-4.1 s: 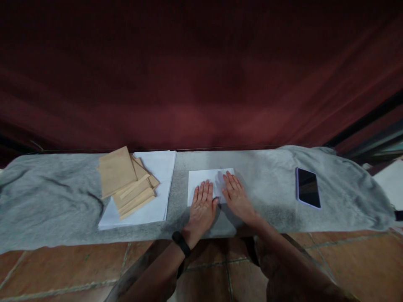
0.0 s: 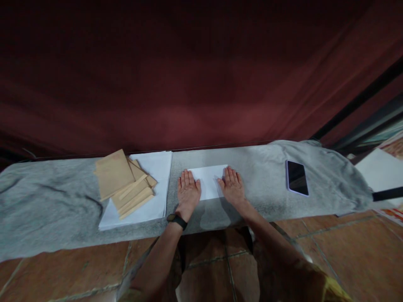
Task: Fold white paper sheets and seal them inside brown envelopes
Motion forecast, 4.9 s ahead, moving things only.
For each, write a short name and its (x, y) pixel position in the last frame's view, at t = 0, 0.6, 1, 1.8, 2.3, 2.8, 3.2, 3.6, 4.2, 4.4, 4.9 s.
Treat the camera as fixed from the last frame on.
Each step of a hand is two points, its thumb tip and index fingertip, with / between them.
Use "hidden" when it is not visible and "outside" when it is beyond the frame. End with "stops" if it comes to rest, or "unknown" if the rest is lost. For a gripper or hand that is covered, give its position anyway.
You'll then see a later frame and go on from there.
left hand: (196, 181)/(189, 172) (205, 204)/(205, 189) (204, 209)/(206, 192) (202, 205)/(191, 191) (209, 202)/(207, 187) (206, 197)/(205, 183) (205, 195)/(200, 182) (200, 192)/(194, 180) (205, 188)/(201, 177) (209, 187)/(207, 176) (206, 186)/(205, 175)
right hand: (220, 180)/(226, 170) (208, 200)/(208, 187) (210, 207)/(212, 190) (222, 204)/(229, 187) (213, 198)/(214, 183) (210, 196)/(212, 182) (214, 194)/(217, 180) (218, 192)/(223, 179) (216, 187)/(218, 175) (211, 185)/(211, 175) (208, 183)/(209, 174)

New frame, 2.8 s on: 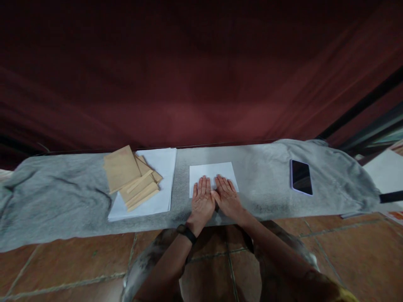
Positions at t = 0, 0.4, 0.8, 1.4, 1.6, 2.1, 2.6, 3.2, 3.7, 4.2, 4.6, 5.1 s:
left hand: (209, 194)/(209, 180) (208, 191)/(204, 179) (204, 189)/(198, 177) (209, 185)/(205, 174) (212, 184)/(210, 173) (210, 183)/(209, 172) (207, 181)/(202, 171) (202, 181)/(195, 172) (205, 179)/(199, 169) (209, 179)/(209, 169) (202, 176)/(196, 169) (193, 176)/(187, 168)
right hand: (213, 193)/(215, 180) (217, 191)/(221, 177) (221, 189)/(227, 176) (219, 184)/(222, 173) (214, 182)/(215, 173) (212, 180)/(213, 172) (214, 180)/(217, 170) (220, 179)/(225, 168) (220, 177)/(226, 167) (212, 177)/(212, 169) (214, 175)/(218, 166) (220, 174)/(228, 165)

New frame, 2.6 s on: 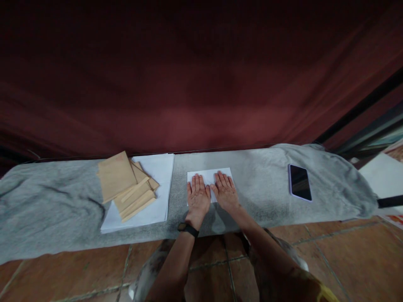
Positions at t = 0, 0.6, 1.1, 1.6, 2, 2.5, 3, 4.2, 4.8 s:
left hand: (205, 188)/(200, 177) (201, 187)/(193, 178) (203, 185)/(197, 174) (207, 185)/(208, 174) (200, 182)/(194, 174) (192, 182)/(185, 174) (196, 184)/(194, 180) unknown
right hand: (213, 186)/(215, 175) (218, 185)/(224, 174) (219, 183)/(224, 173) (210, 183)/(211, 174) (213, 181)/(217, 171) (219, 180)/(226, 170) (212, 190)/(216, 177) (232, 185)/(233, 175) (233, 190)/(233, 178)

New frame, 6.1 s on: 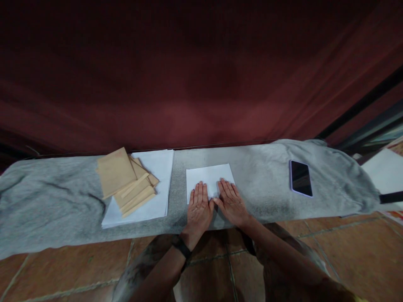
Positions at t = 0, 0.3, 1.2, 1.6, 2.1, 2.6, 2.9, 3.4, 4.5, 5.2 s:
left hand: (209, 201)/(205, 186) (206, 198)/(201, 184) (200, 194)/(191, 183) (209, 196)/(205, 181) (212, 199)/(213, 184) (211, 195)/(211, 181) (209, 193)/(206, 180) (203, 191)/(197, 178) (210, 190)/(210, 178) (207, 185)/(201, 175)
right hand: (215, 199)/(218, 183) (219, 196)/(224, 181) (226, 192)/(233, 178) (225, 190)/(229, 176) (214, 194)/(212, 182) (214, 192)/(215, 179) (216, 191)/(220, 177) (220, 189)/(226, 175) (211, 187)/(212, 178) (214, 184)/(217, 173)

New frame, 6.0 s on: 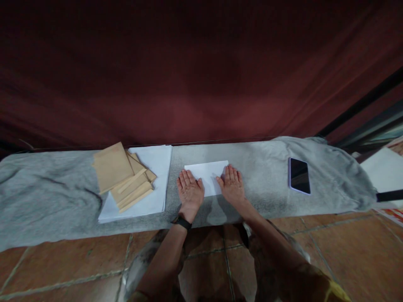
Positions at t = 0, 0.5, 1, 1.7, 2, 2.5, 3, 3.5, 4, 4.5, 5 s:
left hand: (198, 180)/(187, 171) (214, 189)/(215, 175) (213, 188)/(215, 173) (206, 181)/(206, 170) (203, 179)/(199, 168) (198, 178)/(191, 168) (195, 177)/(187, 168) (207, 181)/(208, 169) (205, 178)/(206, 168) (204, 176)/(199, 166) (201, 176)/(193, 166)
right hand: (219, 179)/(227, 168) (212, 180)/(211, 171) (211, 178)/(210, 170) (209, 178)/(210, 169) (209, 178)/(211, 168) (213, 177)/(218, 166) (217, 176)/(226, 166) (209, 175)/(210, 167) (208, 174)/(208, 166) (210, 174)/(213, 165) (214, 174)/(220, 164)

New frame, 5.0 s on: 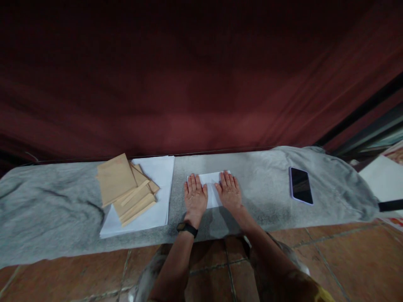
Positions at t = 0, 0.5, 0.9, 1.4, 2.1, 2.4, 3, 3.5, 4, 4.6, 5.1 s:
folded white paper sheet: (210, 190) (210, 190) (210, 190) (210, 190) (210, 190) (210, 190) (210, 190) (212, 190) (228, 164) (202, 198) (207, 196)
left hand: (203, 186)/(196, 176) (201, 187)/(193, 177) (199, 189)/(190, 179) (200, 190)/(190, 179) (214, 200)/(212, 186) (214, 200)/(212, 186) (216, 200)/(212, 186) (216, 200)/(212, 186) (203, 187)/(195, 174) (195, 186)/(196, 182) (194, 186)/(192, 180)
right hand: (217, 185)/(222, 174) (223, 185)/(228, 174) (225, 185)/(230, 174) (229, 185)/(234, 174) (219, 194)/(219, 182) (221, 193)/(223, 180) (232, 186)/(234, 180) (232, 187)/(233, 188) (250, 174)/(247, 173) (216, 219)/(211, 216) (225, 210)/(215, 207)

